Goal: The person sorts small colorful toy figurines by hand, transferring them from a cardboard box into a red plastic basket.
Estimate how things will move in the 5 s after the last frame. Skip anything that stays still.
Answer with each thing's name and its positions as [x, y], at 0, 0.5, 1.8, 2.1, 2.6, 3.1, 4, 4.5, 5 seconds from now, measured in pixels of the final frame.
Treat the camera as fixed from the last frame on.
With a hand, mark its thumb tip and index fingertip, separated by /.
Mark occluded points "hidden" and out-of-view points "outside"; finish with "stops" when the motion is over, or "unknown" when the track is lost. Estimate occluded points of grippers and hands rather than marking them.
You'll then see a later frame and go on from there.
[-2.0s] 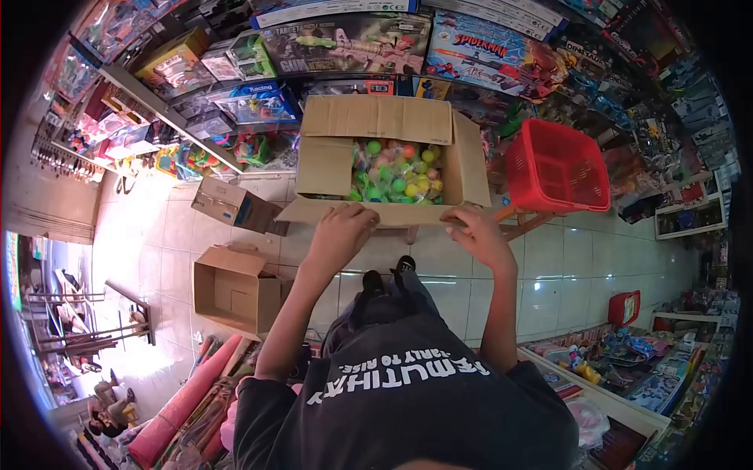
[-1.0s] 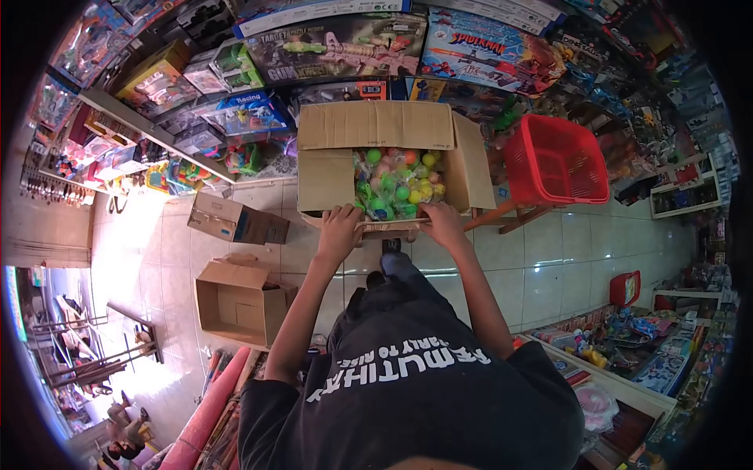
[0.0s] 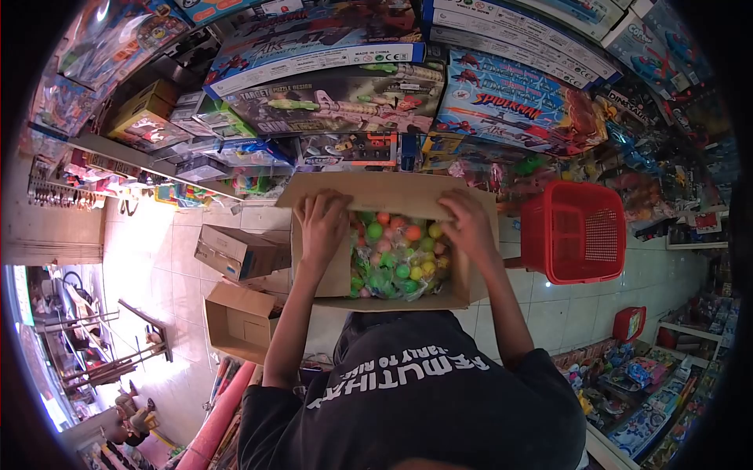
large cardboard box of toys: [391, 244] [385, 234] [370, 230] [383, 228] [388, 231] [383, 224] stops
left hand: [347, 217]/[348, 199] [360, 189]/[344, 155] [238, 256]/[241, 234] [276, 263]/[268, 242] [291, 257]/[293, 246] [293, 262]/[289, 245] [315, 261]/[307, 246] [297, 263]/[306, 261] [293, 263]/[299, 253]
right hand: [446, 222]/[445, 200] [454, 152]/[466, 145] [288, 271]/[303, 261] [289, 275]/[307, 272] [304, 271]/[312, 264] [335, 245]/[328, 226] [339, 246]/[332, 248] [351, 261]/[348, 234] [357, 266]/[355, 250]

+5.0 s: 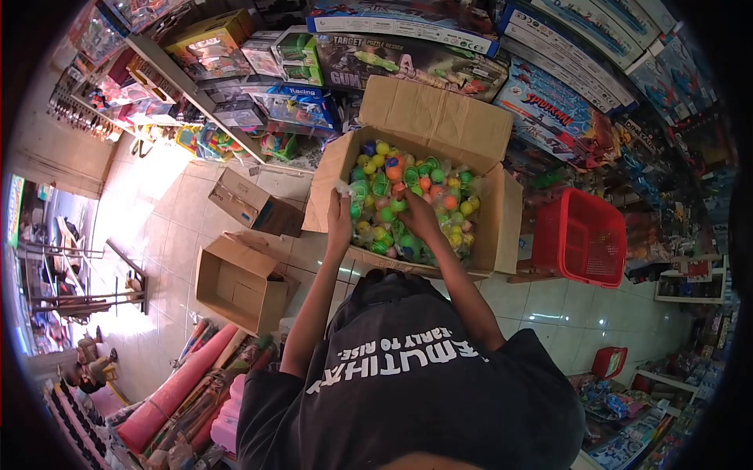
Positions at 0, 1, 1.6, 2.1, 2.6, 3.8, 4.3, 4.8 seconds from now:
bagged green ball toy: [354, 197] [375, 220] [470, 238] [547, 275] [576, 256] [586, 216] [567, 231] [541, 237]
bagged lime-green ball toy: [397, 206] [401, 232] [496, 242] [563, 278] [588, 266] [545, 253] stops
left hand: [343, 194]/[348, 190] [378, 216]/[382, 200] [484, 237]/[486, 226] [558, 275]/[558, 266] [584, 257]/[582, 252] [591, 213]/[587, 207] [572, 230]/[570, 220] [545, 238]/[540, 236]
right hand: [397, 218]/[400, 201] [419, 210]/[408, 215] [492, 265]/[508, 236] [561, 297]/[564, 287] [591, 275]/[591, 272] [548, 253]/[543, 252] [550, 253]/[541, 251] [544, 244]/[538, 237]

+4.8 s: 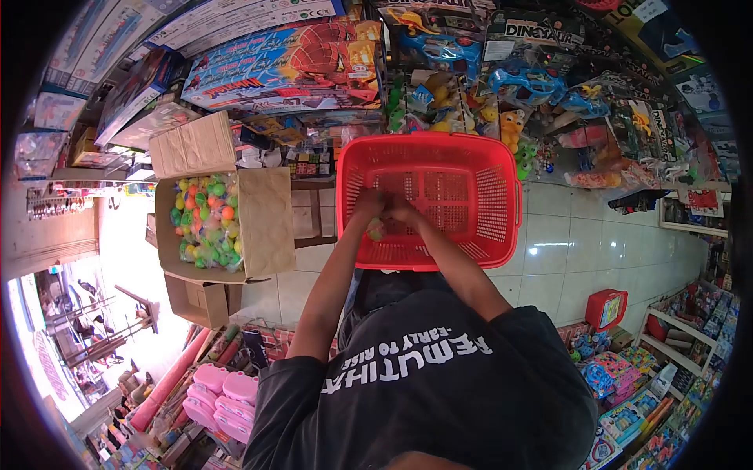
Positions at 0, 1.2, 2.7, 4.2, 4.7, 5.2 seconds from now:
left hand: [383, 204]/[378, 202] [363, 231]/[365, 224] [269, 326]/[271, 321] [197, 255]/[199, 244] stops
right hand: [377, 212]/[375, 204] [398, 218]/[393, 210] [273, 314]/[275, 309] [195, 250]/[199, 248] [248, 251]/[245, 237] [245, 246]/[250, 238]

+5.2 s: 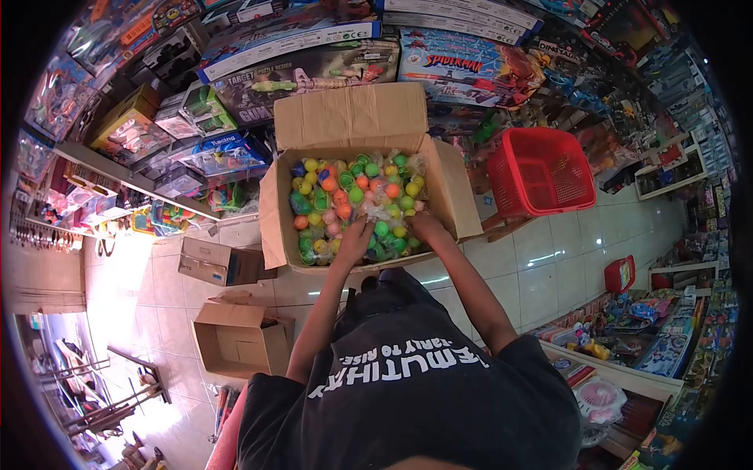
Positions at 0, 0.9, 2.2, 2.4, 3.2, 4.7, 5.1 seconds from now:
bagged green ball toy: [379, 228] [414, 232] [525, 203] [517, 172] [511, 154] [507, 205] [504, 209]
bagged yellow ball toy: [408, 209] [445, 221] [554, 187] [539, 168] [494, 164] stops
left hand: [374, 223]/[371, 220] [409, 221]/[405, 223] [530, 187]/[527, 191] [515, 158]/[516, 165] [506, 141]/[508, 146] [507, 212]/[502, 209] [503, 215]/[502, 215]
right hand: [407, 228]/[407, 222] [459, 220]/[460, 216] [556, 194]/[550, 187] [539, 174]/[536, 165] [493, 171]/[493, 169] [507, 207]/[503, 204] [506, 210]/[502, 204]

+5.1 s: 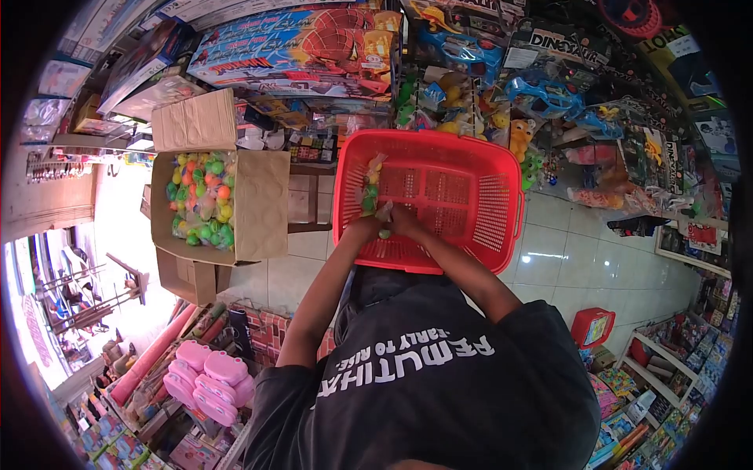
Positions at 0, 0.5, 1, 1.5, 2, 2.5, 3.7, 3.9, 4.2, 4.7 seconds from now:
left hand: [374, 232]/[378, 229] [378, 223]/[377, 218] [371, 229]/[374, 225] [357, 232]/[361, 224] [347, 276]/[347, 271] [310, 300]/[313, 298] [185, 240]/[185, 231] [196, 227]/[197, 217] [207, 226]/[209, 215] [197, 232]/[195, 216]
right hand: [382, 226]/[385, 216] [378, 227]/[381, 219] [386, 236]/[384, 229] [404, 237]/[401, 221] [372, 296]/[367, 293] [373, 280]/[379, 278] [221, 224]/[218, 203] [222, 219]/[219, 195] [222, 218]/[219, 196] [212, 229]/[215, 217]

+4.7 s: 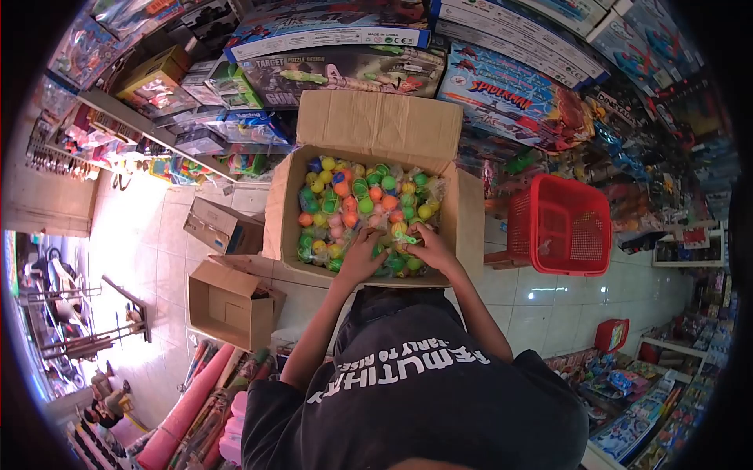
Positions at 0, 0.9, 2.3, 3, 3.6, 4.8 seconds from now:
bagged yellow ball toy: [376, 243] [356, 232] [517, 286] [539, 247] [545, 212] [545, 209]
bagged orange ball toy: hidden [390, 209] [547, 301] [567, 255] [526, 228] [536, 224]
left hand: [388, 251]/[383, 231] [360, 231]/[356, 218] [522, 277]/[526, 274] [542, 233]/[543, 231] [547, 196]/[544, 197] [538, 205]/[532, 205]
right hand: [405, 248]/[410, 234] [395, 223]/[392, 211] [545, 301]/[546, 285] [564, 258]/[567, 254] [521, 229]/[519, 225] [547, 208]/[543, 207]

